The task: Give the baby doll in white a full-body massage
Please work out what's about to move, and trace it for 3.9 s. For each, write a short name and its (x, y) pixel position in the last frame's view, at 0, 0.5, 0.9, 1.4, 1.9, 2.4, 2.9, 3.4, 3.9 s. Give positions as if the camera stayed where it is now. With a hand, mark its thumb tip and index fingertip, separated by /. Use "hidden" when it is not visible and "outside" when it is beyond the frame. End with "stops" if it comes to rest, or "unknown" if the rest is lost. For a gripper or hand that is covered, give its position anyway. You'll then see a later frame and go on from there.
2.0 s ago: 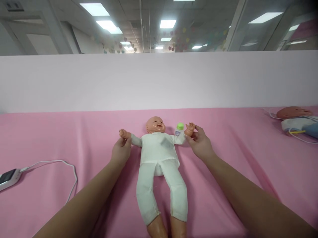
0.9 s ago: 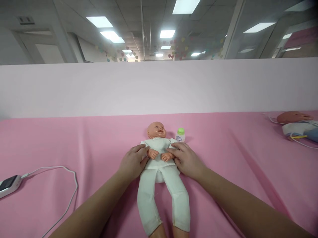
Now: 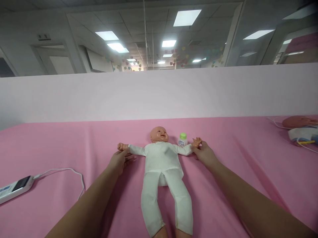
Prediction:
left hand: (131, 148)/(130, 150) (150, 157)/(151, 149) (144, 153)/(144, 148) (131, 148)/(131, 149) (133, 148)/(133, 149) (147, 156)/(147, 150) (148, 159)/(149, 150) (142, 153)/(142, 150) (133, 146)/(132, 148)
right hand: (191, 146)/(196, 141) (178, 160)/(171, 152) (182, 152)/(180, 144) (193, 145)/(194, 143) (193, 146)/(194, 143) (183, 154)/(180, 144) (178, 160)/(173, 152) (186, 148)/(186, 142) (191, 146)/(195, 140)

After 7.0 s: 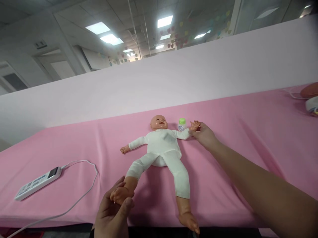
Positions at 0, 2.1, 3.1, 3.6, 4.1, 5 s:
left hand: (128, 194)/(122, 182) (147, 211)/(139, 196) (151, 170)/(144, 162) unknown
right hand: (190, 131)/(193, 125) (192, 131)/(197, 126) (181, 132)/(182, 123) (194, 132)/(199, 136) (190, 129)/(193, 123) (180, 134)/(180, 129)

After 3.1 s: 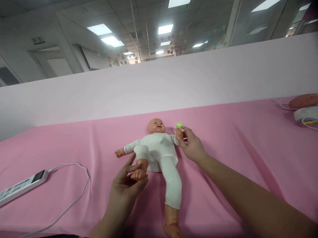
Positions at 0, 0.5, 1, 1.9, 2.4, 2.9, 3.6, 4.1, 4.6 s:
right hand: (179, 137)/(180, 128) (191, 137)/(196, 141) (187, 134)/(191, 128) (177, 139)/(178, 134) (191, 138)/(196, 137) (186, 134)/(189, 130) (173, 150)/(166, 146) (189, 133)/(192, 130) (188, 135)/(193, 129)

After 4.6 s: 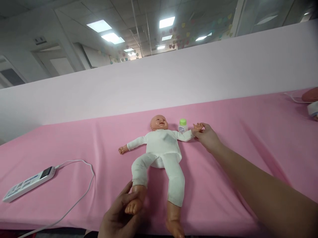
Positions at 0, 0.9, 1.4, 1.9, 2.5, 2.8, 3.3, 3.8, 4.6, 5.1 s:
left hand: (143, 206)/(138, 192) (154, 165)/(150, 156) (140, 215)/(136, 199) (146, 211)/(144, 195) (159, 163)/(156, 154) (157, 166)/(155, 155) unknown
right hand: (192, 132)/(197, 125) (176, 144)/(171, 136) unknown

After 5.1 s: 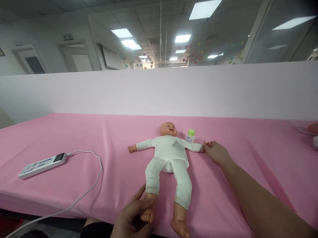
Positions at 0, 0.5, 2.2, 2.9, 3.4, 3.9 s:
left hand: (152, 221)/(153, 203) (134, 202)/(138, 190) (144, 134)/(141, 136) (160, 142)/(162, 137) unknown
right hand: (204, 144)/(207, 150) (208, 155)/(209, 147) (195, 180)/(198, 159) (179, 155)/(181, 142) (200, 218)/(194, 197) (195, 225)/(187, 203)

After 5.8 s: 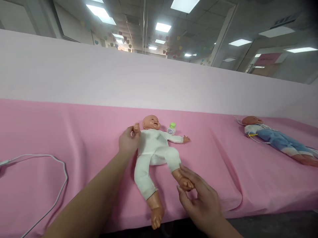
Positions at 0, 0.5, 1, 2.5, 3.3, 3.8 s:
left hand: (139, 131)/(138, 131) (147, 140)/(149, 134) (127, 129)/(128, 135) (141, 135)/(141, 132) (132, 130)/(133, 131) (147, 141)/(151, 135)
right hand: (183, 186)/(181, 170) (168, 156)/(168, 144) (183, 190)/(179, 173) (171, 167)/(171, 154) (179, 202)/(176, 183) (165, 160)/(164, 147)

